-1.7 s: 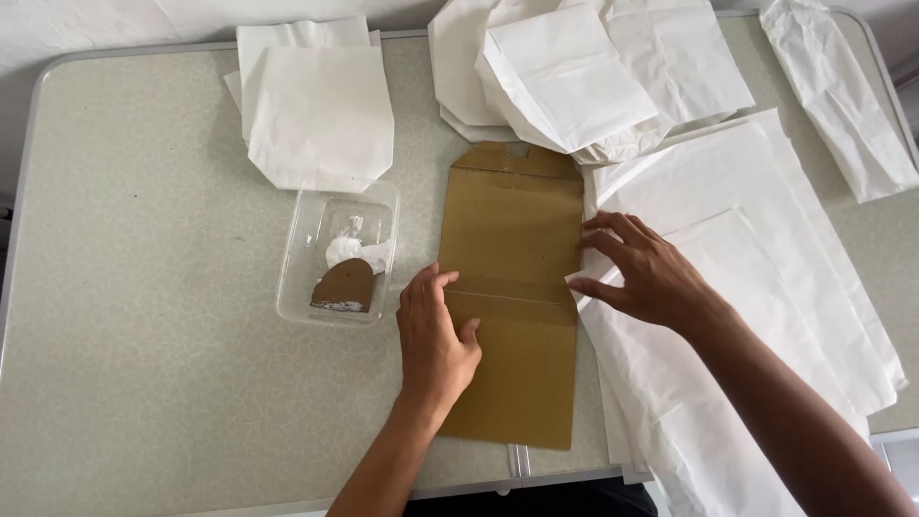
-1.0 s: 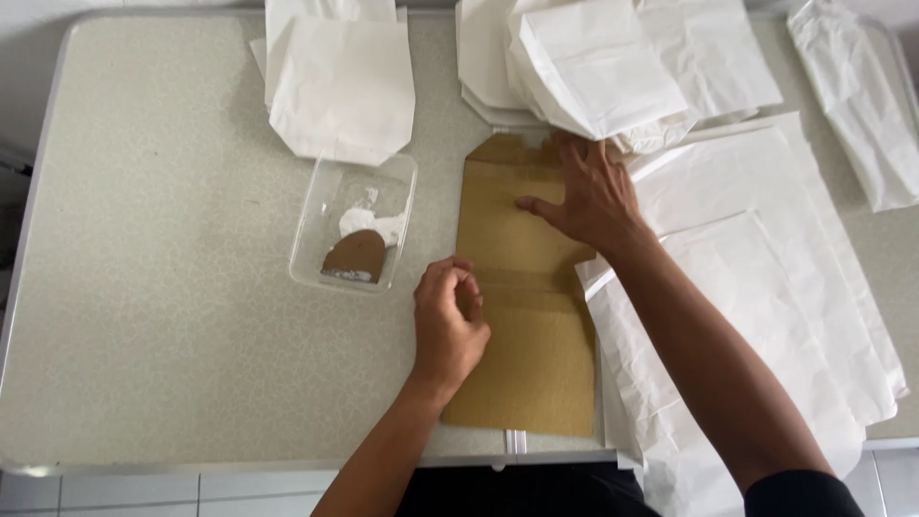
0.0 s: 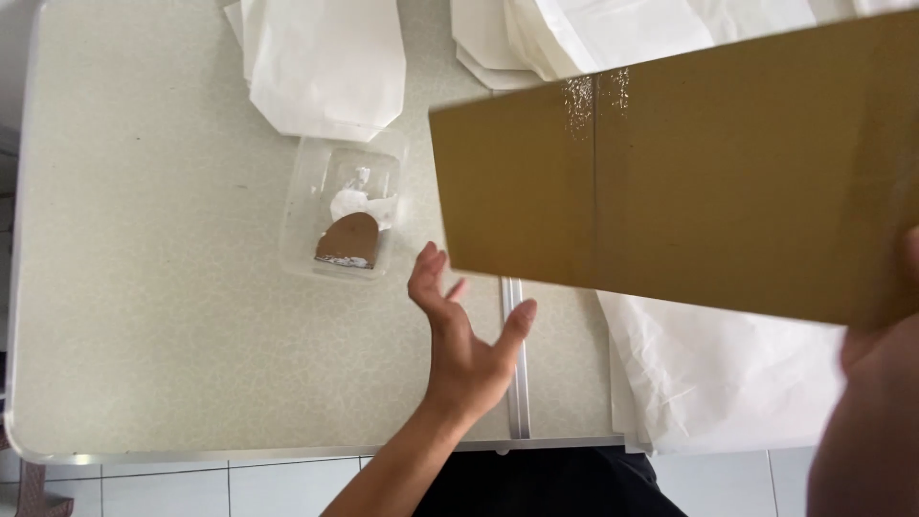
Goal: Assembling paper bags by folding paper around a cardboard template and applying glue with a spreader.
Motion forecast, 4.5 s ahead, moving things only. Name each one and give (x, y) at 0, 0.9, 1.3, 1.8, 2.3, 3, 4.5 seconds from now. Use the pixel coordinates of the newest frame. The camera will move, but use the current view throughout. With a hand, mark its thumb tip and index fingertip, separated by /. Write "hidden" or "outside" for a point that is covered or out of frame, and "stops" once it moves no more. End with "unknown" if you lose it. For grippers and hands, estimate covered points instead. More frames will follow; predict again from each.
brown cardboard template: (632, 187) (518, 180) stops
white paper sheet: (718, 366) (726, 315) (708, 315) (584, 336) (554, 342) (551, 330) (551, 330)
stack of white paper sheets: (718, 388) (718, 388) (718, 388) (718, 388) (718, 388) (801, 259) (823, 254)
left hand: (527, 308)/(443, 256) (476, 249)/(434, 195) (508, 247)/(485, 205) (444, 314)/(434, 310) (528, 349)/(496, 294) (549, 317)/(531, 257) (549, 317)/(531, 257)
right hand: (917, 234)/outside (758, 282)/(849, 242) (784, 243)/(800, 241) (604, 251)/(628, 186) (568, 257)/(576, 216) (600, 172)/(596, 155) (617, 174)/(623, 163)

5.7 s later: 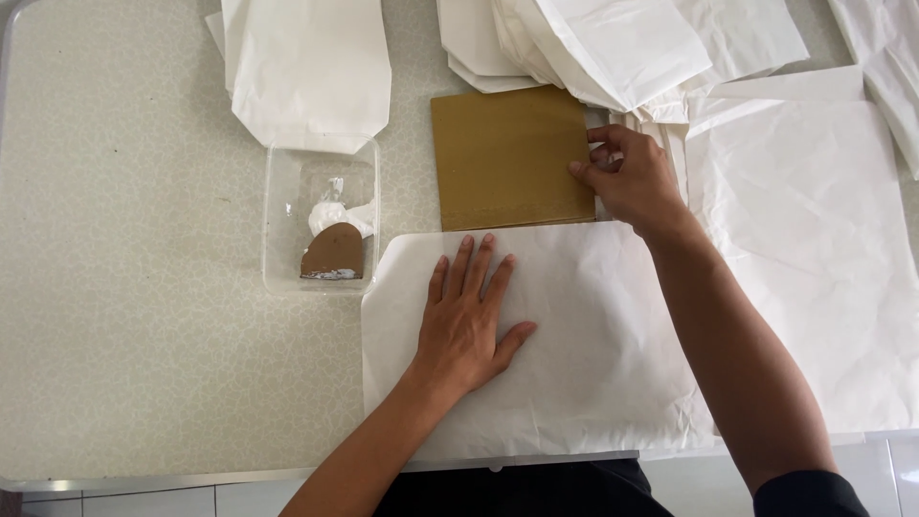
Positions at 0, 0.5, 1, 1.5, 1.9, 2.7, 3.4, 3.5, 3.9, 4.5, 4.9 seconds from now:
brown cardboard template: (514, 184) (514, 178) (514, 178) (514, 178) (514, 178) (514, 178) (562, 300) (566, 298) (573, 312) (509, 137) (508, 139)
white paper sheet: (538, 342) (538, 342) (538, 334) (539, 334) (537, 328) (563, 328) (617, 249) (614, 251) (591, 255) (569, 265) (563, 262)
left hand: (532, 323)/(511, 263) (530, 321)/(508, 261) (527, 348)/(500, 278) (547, 395)/(547, 340) (566, 449)/(574, 383) (572, 401)/(575, 386) (584, 274)/(561, 276) (580, 278)/(558, 279) (581, 293)/(555, 288) (563, 337)/(562, 298) (536, 327)/(552, 307)
right hand: (574, 165)/(586, 144) (585, 227)/(591, 194) (584, 232)/(593, 210) (579, 231)/(584, 210) (579, 228)/(588, 213) (647, 355)/(657, 315) (554, 406)/(540, 384) (558, 383)/(539, 373) (556, 380)/(554, 371) (568, 376)/(565, 369) (554, 437)/(562, 400)

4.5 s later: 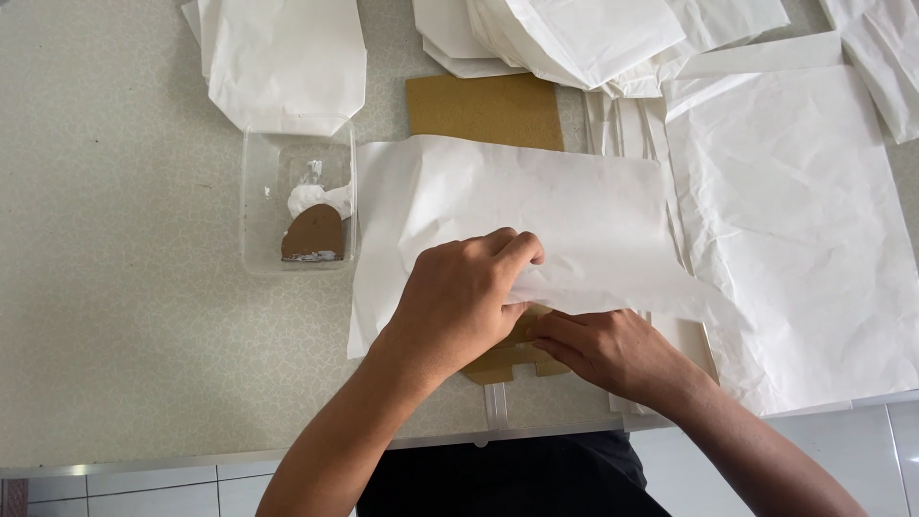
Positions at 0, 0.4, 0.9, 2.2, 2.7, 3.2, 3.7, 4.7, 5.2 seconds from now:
brown cardboard template: (485, 115) (483, 115) (490, 187) (490, 187) (490, 187) (490, 187) (500, 221) stops
white paper sheet: (528, 223) (526, 222) (519, 284) (546, 347) (527, 347) (510, 272) (564, 153) (534, 127) (536, 164)
left hand: (537, 305)/(534, 266) (511, 297)/(525, 275) (518, 365)/(541, 329) (595, 463)/(575, 433) (582, 441)/(567, 441) (586, 413)/(558, 426) (534, 365)/(541, 347) (524, 336)/(545, 331) (519, 346)/(544, 339)
right hand: (548, 349)/(545, 343) (534, 407)/(543, 372) (624, 379)/(624, 327) (594, 292)/(586, 228) (518, 188)/(551, 124) (624, 285)/(592, 266) (697, 174)/(687, 173) (708, 189)/(693, 171) (722, 207)/(694, 193)

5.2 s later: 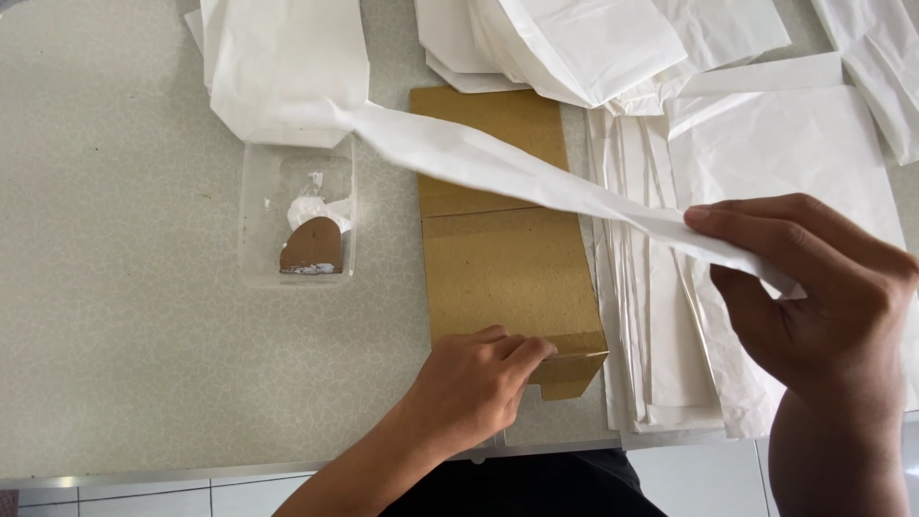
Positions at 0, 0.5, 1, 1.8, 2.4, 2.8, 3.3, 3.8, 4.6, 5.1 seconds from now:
brown cardboard template: (501, 233) (483, 126) (483, 126) (483, 126) (483, 126) (483, 126) (469, 214) (465, 222) (464, 209) (456, 183)
white paper sheet: (538, 180) (531, 228) (540, 237) (549, 228) (563, 339) (574, 369) (575, 383) (575, 383) (548, 349) (535, 332)
left hand: (518, 360)/(544, 354) (565, 410)/(556, 387) (564, 415)/(544, 381) (450, 248)/(485, 270) (504, 425)/(517, 414) (562, 471)/(550, 383) (518, 428)/(527, 351) (522, 430)/(528, 350) (513, 396)/(502, 321) (498, 362)/(492, 298)
right hand: (725, 230)/(698, 216) (669, 262)/(647, 239) (671, 266)/(636, 242) (684, 248)/(649, 247) (572, 284)/(570, 211) (519, 278)/(525, 217) (508, 168)/(551, 144) (484, 161)/(538, 115) (481, 135)/(488, 53) (479, 132)/(482, 86)

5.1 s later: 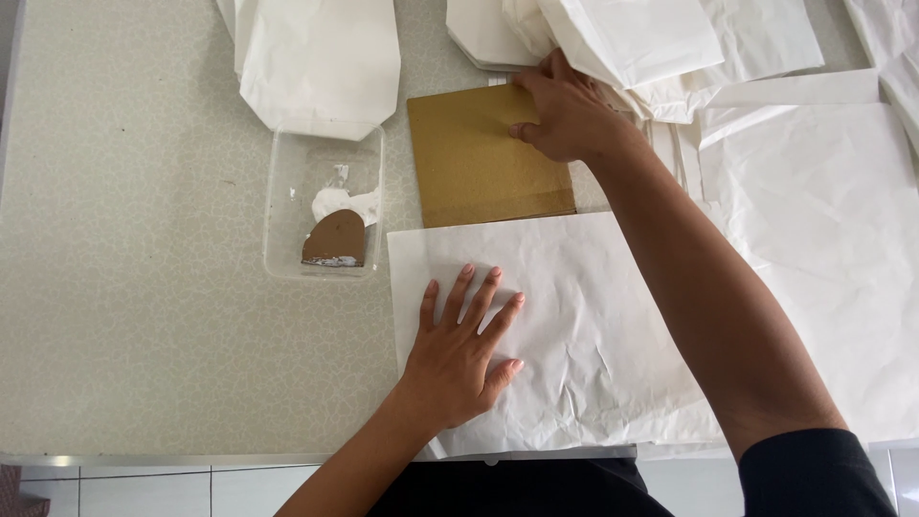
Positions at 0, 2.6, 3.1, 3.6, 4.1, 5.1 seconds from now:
brown cardboard template: (491, 180) (588, 153) (543, 229) (546, 218) (533, 221) (523, 267)
white paper sheet: (560, 333) (597, 365) (597, 365) (643, 299) (630, 298) (625, 270)
loose pile of white paper bags: (632, 40) (652, 50) stops
left hand: (520, 362)/(517, 297) (500, 295)/(492, 251) (497, 362)/(458, 377) (472, 338)/(453, 284) (442, 335)/(439, 286) (435, 333)/(444, 283)
right hand: (511, 130)/(515, 84) (682, 39)/(706, 14) (610, 94)/(624, 66) (604, 80)/(613, 55) (585, 85)/(595, 62) (582, 340)/(569, 340)

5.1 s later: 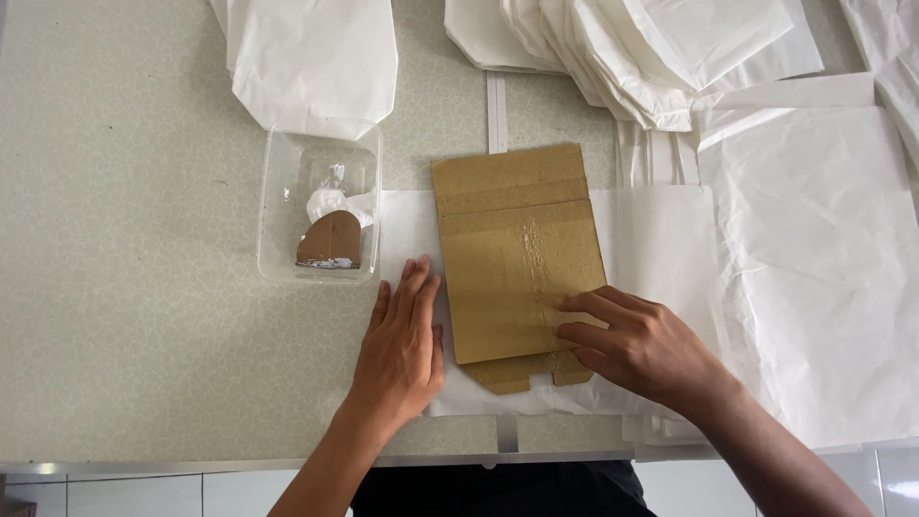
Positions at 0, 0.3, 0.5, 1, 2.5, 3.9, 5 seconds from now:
brown cardboard template: (518, 266) (519, 267) (519, 266) (520, 268) (524, 280) (535, 214) (535, 215)
left hand: (429, 332)/(439, 282) (432, 332)/(442, 280) (430, 334)/(445, 277) (441, 339)/(441, 270) (445, 341)/(416, 271) (506, 345)/(485, 263) (513, 350)/(504, 327)
right hand: (579, 339)/(565, 340) (569, 342)/(554, 337) (594, 313)/(596, 289) (575, 349)/(572, 296) (614, 355)/(603, 275) (538, 200)/(550, 137) (548, 339)/(552, 287)

